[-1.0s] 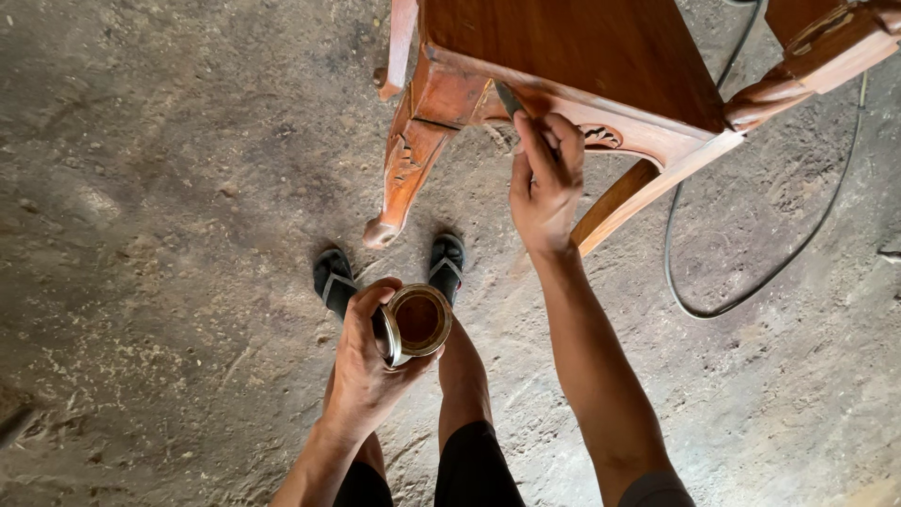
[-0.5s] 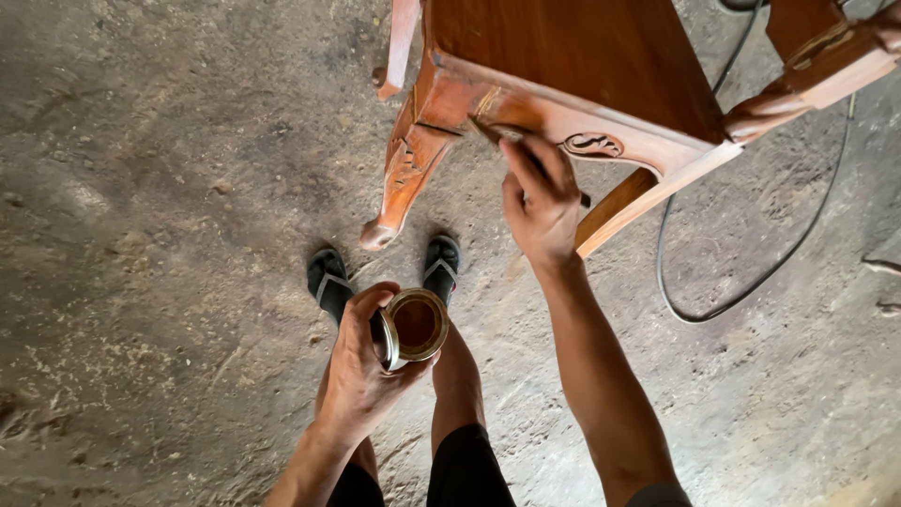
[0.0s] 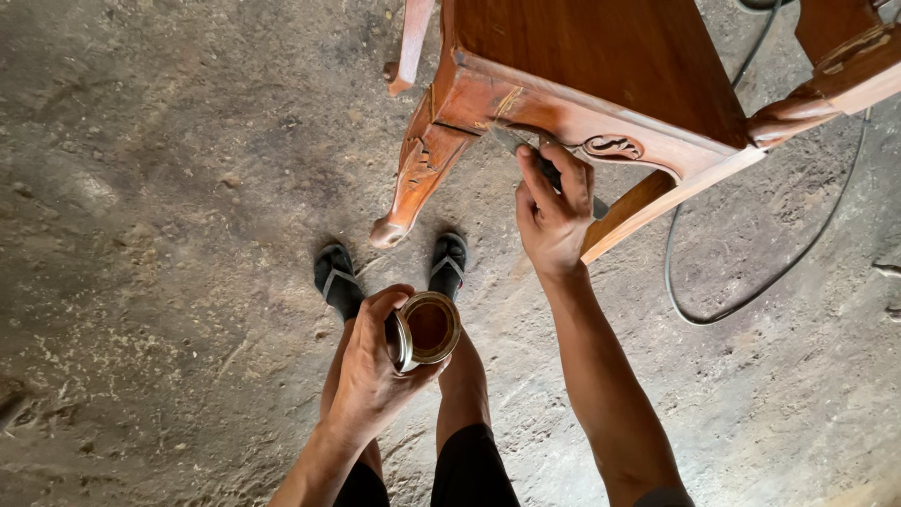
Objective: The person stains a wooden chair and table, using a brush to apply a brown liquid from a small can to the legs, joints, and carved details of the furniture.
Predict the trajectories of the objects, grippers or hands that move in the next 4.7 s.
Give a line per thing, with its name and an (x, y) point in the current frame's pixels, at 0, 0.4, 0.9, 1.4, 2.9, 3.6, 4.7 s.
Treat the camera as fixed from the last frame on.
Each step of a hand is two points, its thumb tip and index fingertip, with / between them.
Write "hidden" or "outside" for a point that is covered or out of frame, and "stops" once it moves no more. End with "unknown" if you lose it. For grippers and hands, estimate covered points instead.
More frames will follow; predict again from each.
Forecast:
small open metal can with lid: (424, 328) (427, 326) (458, 331) (460, 327) (539, 278) (552, 259) (535, 203)
small dark-handled applicator knife: (535, 159) (535, 155) (578, 210) (580, 167) hidden hidden (586, 260)
left hand: (448, 350)/(380, 294) (449, 347)/(397, 290) (474, 352)/(445, 295) (474, 352)/(447, 294) (542, 294)/(549, 249) (551, 286)/(561, 227) (539, 232)/(536, 167)
right hand: (532, 172)/(521, 147) (533, 168)/(519, 145) (572, 204)/(580, 187) (567, 180)/(585, 162) (624, 296)/(639, 276) (614, 293)/(621, 283) (585, 260)/(593, 253)

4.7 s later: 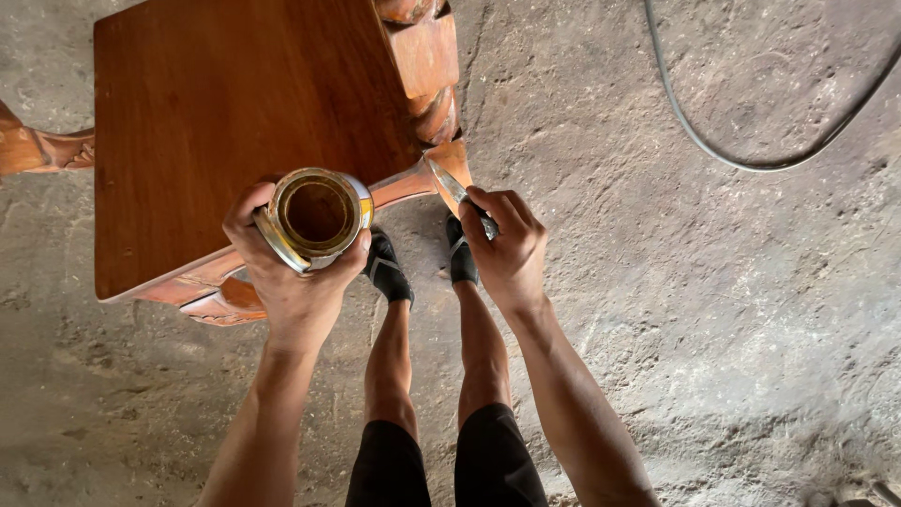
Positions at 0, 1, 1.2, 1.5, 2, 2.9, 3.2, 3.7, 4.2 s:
small open metal can with lid: (318, 217) (318, 217) (320, 216) (323, 218) (325, 221) (358, 238) (356, 239) (339, 231) (330, 230)
small dark-handled applicator knife: (467, 204) (452, 205) (449, 200) (446, 202) (445, 200) (431, 246) (422, 238) (479, 242) (455, 203)
left hand: (363, 229)/(271, 195) (364, 233)/(271, 199) (367, 230)/(271, 196) (369, 233)/(275, 198) (373, 231)/(279, 201) (397, 268)/(323, 213) (399, 263)/(318, 211) (387, 249)/(292, 211) (380, 246)/(287, 211)
right hand: (466, 205)/(471, 191) (459, 213)/(462, 204) (453, 206)/(456, 198) (451, 209)/(453, 205) (448, 207)/(452, 204) (412, 262)/(412, 241) (399, 251)/(400, 229) (473, 241)/(469, 231) (462, 216)/(459, 205)

